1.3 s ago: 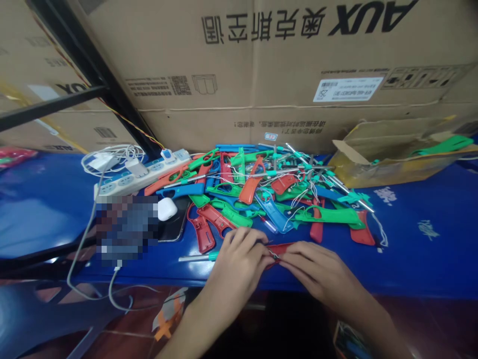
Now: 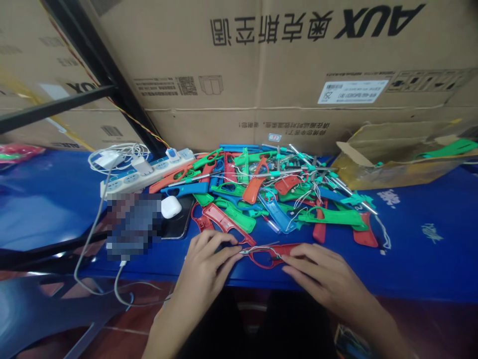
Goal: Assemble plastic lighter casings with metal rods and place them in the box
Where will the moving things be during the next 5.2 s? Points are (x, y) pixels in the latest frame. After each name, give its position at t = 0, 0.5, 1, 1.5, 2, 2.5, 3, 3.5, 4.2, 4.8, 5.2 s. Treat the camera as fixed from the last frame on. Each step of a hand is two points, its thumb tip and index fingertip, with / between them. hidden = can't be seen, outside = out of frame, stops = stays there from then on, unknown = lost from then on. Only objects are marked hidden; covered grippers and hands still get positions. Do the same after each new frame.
left hand: (238, 253)/(245, 251) (242, 253)/(247, 249) (240, 252)/(246, 250) (241, 254)/(245, 251) (239, 253)/(249, 245) (259, 248)/(260, 250) (259, 249)/(259, 252) (261, 248)/(257, 251) (256, 250)/(256, 255) (257, 245)/(260, 249) (255, 246)/(257, 245)
right hand: (290, 270)/(280, 263) (284, 244)/(274, 241) (277, 243)/(279, 248) (277, 243)/(277, 248) (266, 235)/(262, 237) (279, 259)/(270, 256) (280, 259)/(267, 254) (280, 259)/(266, 253) (280, 259)/(266, 255) (277, 260)/(266, 256) (278, 263)/(268, 258)

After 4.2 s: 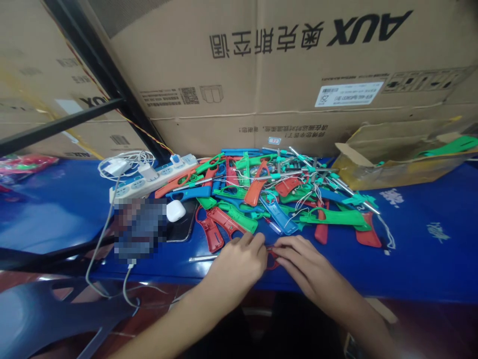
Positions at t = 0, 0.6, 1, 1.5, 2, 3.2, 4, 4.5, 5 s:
small green plastic trigger: hidden hidden hidden hidden hidden (245, 256) (262, 252) (262, 257) (263, 260)
left hand: (259, 252)/(259, 257) (260, 246)/(263, 250) (258, 247)/(259, 246) (277, 201)/(274, 195) (273, 195)/(268, 186) (244, 244)/(244, 244) (257, 255)/(259, 257) (254, 254)/(255, 258) (260, 254)/(256, 257)
right hand: (283, 260)/(269, 256) (280, 261)/(269, 257) (281, 264)/(271, 260) (281, 265)/(276, 261) (280, 264)/(276, 262) (279, 271)/(271, 259) (283, 260)/(276, 254) (284, 265)/(276, 262) (288, 263)/(275, 259)

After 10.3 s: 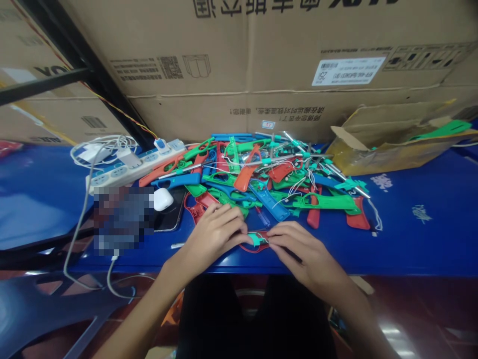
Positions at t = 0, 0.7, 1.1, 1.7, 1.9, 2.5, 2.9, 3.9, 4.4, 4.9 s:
left hand: (254, 241)/(244, 235) (255, 239)/(245, 238) (245, 256)/(247, 236) (239, 242)/(246, 236) (238, 241)/(245, 229) (239, 244)/(246, 237) (239, 243)/(246, 234) (239, 255)/(245, 245) (227, 255)/(235, 245) (231, 247)/(238, 246)
right hand: (274, 247)/(265, 245) (274, 248)/(265, 246) (265, 260)/(266, 242) (265, 260)/(256, 239) (265, 260)/(257, 241) (264, 259)/(258, 237) (264, 258)/(259, 239) (265, 254)/(258, 242) stops

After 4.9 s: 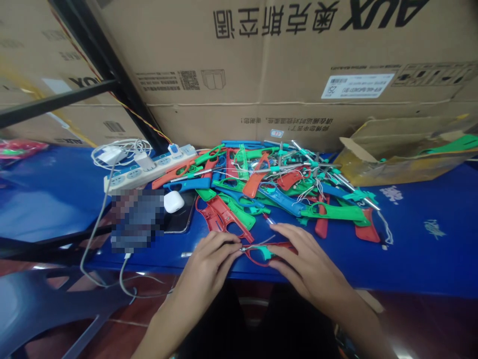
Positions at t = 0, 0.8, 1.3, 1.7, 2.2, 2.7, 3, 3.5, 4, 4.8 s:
left hand: (240, 251)/(246, 251) (241, 255)/(248, 252) (241, 256)/(249, 245) (249, 258)/(259, 245) (252, 252)/(258, 246) (250, 255)/(260, 249) (245, 248)/(256, 239) (239, 136)/(246, 134) (257, 165)/(255, 157) (250, 127)/(251, 122)
right hand: (275, 259)/(267, 251) (261, 233)/(257, 238) (264, 231)/(259, 229) (277, 264)/(275, 246) (272, 261)/(271, 246) (271, 261)/(272, 245) (274, 261)/(273, 245) (275, 260)/(275, 243) (273, 259)/(276, 242) (293, 259)/(290, 247)

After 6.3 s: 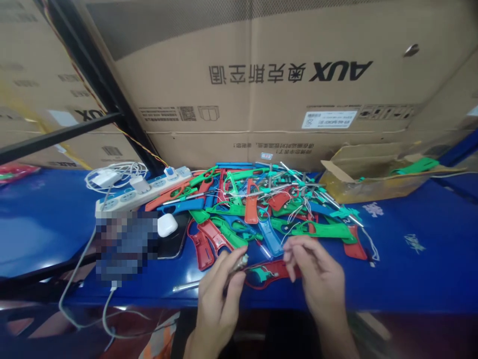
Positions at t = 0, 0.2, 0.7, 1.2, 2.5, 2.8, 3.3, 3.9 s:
small clear lighter fuel tank: (239, 263) (253, 266) (260, 270) (263, 270) (265, 276) (268, 276) (281, 281) (284, 276)
left hand: (240, 270)/(247, 250) (248, 274)/(260, 253) (253, 275)/(265, 265) (254, 273)/(268, 265) (256, 279)/(272, 267) (259, 283)/(269, 266) (275, 292)/(289, 255) (261, 263)/(254, 265)
right hand: (293, 246)/(288, 247) (280, 257)/(278, 258) (272, 267)/(270, 265) (274, 270)/(275, 267) (274, 270)/(274, 270) (283, 269)/(272, 258) (274, 290)/(271, 286) (282, 285)/(278, 278)

